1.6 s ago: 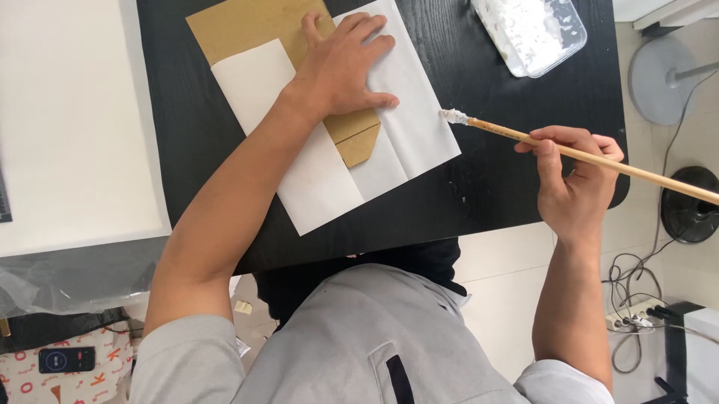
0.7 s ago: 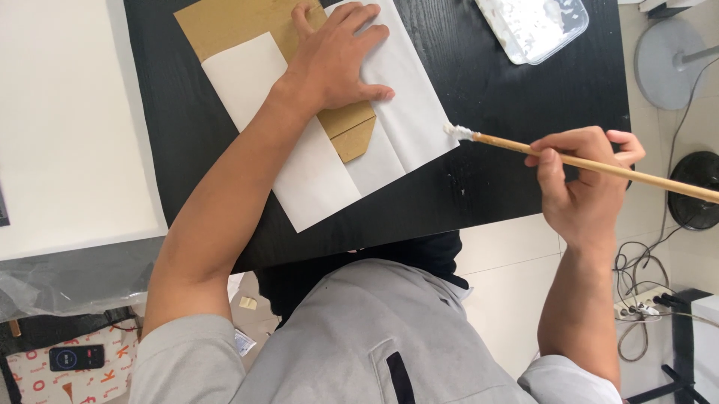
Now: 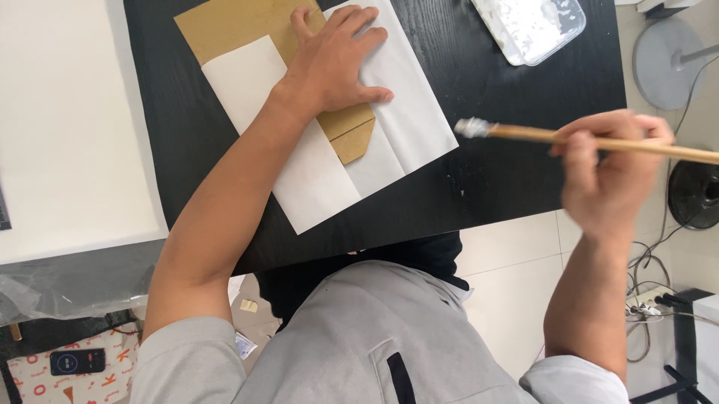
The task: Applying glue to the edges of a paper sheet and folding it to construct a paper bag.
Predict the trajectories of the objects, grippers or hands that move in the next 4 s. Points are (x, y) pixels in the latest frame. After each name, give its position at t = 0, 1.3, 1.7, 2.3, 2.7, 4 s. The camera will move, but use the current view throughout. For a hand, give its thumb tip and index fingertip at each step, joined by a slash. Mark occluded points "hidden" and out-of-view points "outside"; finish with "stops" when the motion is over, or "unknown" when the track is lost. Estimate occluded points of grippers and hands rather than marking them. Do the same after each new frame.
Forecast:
long wooden glue brush: (608, 144) (598, 122) (593, 131) (588, 124) (597, 119) (586, 124)
right hand: (582, 130)/(563, 139) (558, 112)/(550, 114) (546, 122)/(544, 122) (538, 116)/(535, 116) (565, 108)/(556, 111) (554, 115)/(545, 132)

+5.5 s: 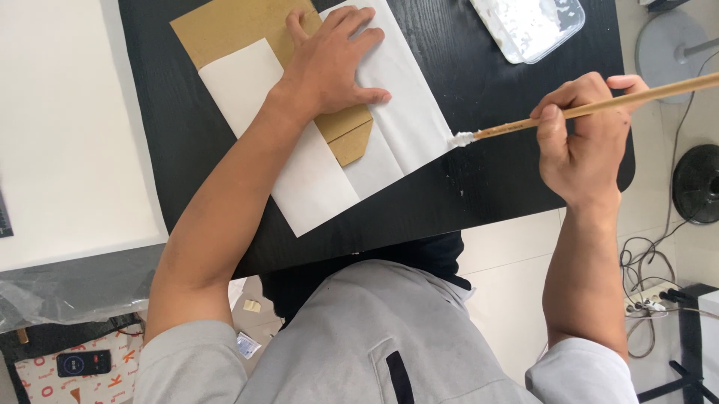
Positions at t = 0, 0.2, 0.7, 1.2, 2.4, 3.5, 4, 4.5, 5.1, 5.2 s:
long wooden glue brush: (577, 111) (573, 91) (564, 80) (553, 74) (553, 57) outside outside outside outside outside
left hand: (386, 93)/(378, 42) (386, 93)/(378, 40) (387, 92)/(378, 41) (386, 93)/(377, 41) (387, 92)/(377, 42) (389, 94)/(373, 26) stops
right hand: (552, 101)/(540, 117) (549, 77)/(534, 86) (532, 65)/(518, 73) (520, 61)/(508, 67) (523, 47)/(505, 44) outside outside outside outside/(463, 8) outside/(467, 2)

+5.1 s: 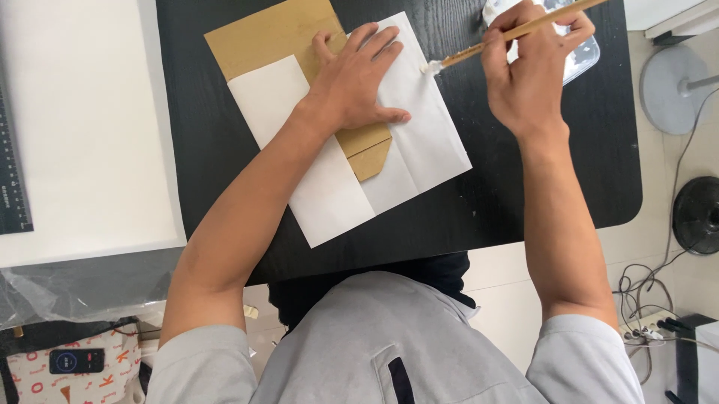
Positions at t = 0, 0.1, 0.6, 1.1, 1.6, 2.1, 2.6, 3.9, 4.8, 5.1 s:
long wooden glue brush: (520, 30) (530, 28) (541, 43) (560, 44) (557, 32) (513, 41) (519, 41) (520, 27) (527, 18) (524, 22)
right hand: (500, 27)/(490, 41) (502, 22)/(494, 36) (499, 43)/(496, 57) (546, 40)/(531, 56) (543, 15)/(531, 28) (477, 35)/(477, 30) (484, 31)/(483, 28) (477, 26)/(476, 31) (499, 13)/(489, 11) (491, 17)/(487, 14)

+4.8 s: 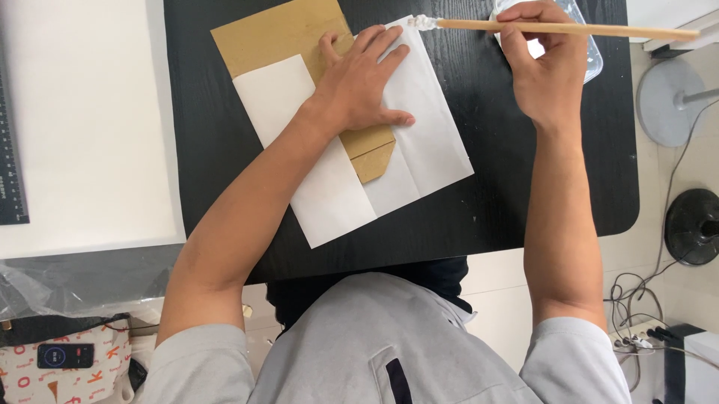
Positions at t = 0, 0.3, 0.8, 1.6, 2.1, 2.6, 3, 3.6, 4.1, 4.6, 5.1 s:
long wooden glue brush: (536, 27) (534, 31) (519, 49) (541, 56) (564, 67) (544, 16) (536, 30) (537, 14) (520, 17) (541, 42) (542, 45)
right hand: (508, 22)/(498, 19) (501, 25)/(497, 22) (477, 35)/(481, 40) (495, 52)/(482, 58) (511, 69)/(498, 84) (498, 3)/(496, 33) (511, 17)/(502, 49) outside/(488, 29) (486, 12)/(474, 25) (513, 27)/(493, 56) (523, 35)/(508, 79)

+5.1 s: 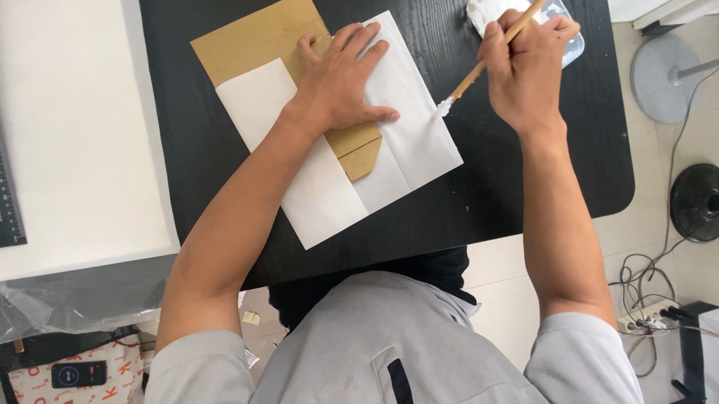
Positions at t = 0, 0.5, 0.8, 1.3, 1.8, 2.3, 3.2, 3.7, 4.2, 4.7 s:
long wooden glue brush: (516, 28) (515, 28) (519, 36) (556, 53) (541, 77) (528, 99) (555, 99) (567, 122) (580, 124) (580, 138)
right hand: (496, 20)/(486, 66) (497, 13)/(480, 53) (489, 29)/(476, 61) (536, 37)/(518, 50) (496, 66)/(496, 69) (484, 86)/(481, 88) (501, 97)/(499, 100) (505, 122)/(507, 127) (516, 127)/(517, 135) (514, 132)/(509, 142)

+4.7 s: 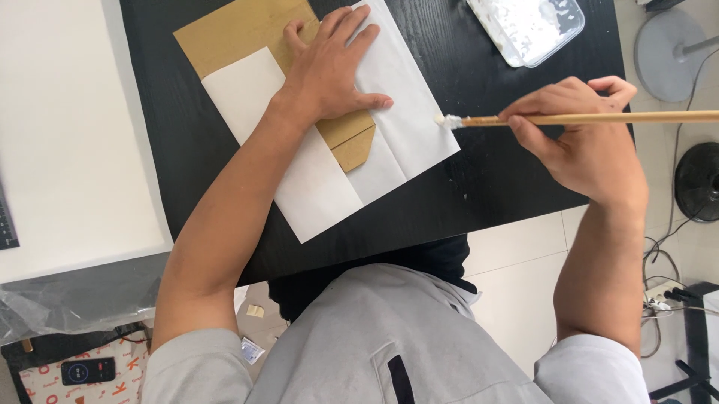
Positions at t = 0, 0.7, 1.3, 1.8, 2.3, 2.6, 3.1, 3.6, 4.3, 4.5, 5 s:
long wooden glue brush: (579, 119) (599, 122) (552, 94) (561, 79) (565, 71) (536, 44) (562, 58) (571, 61) (592, 99) (595, 106) (580, 156)
right hand: (510, 115)/(505, 126) (538, 127)/(537, 135) (489, 84)/(484, 87) (495, 75)/(490, 80) (505, 69)/(501, 71) (476, 42)/(469, 45) (506, 61)/(501, 70) (515, 76)/(508, 98) (534, 103)/(533, 112) (538, 112)/(542, 111) (527, 147)/(525, 147)

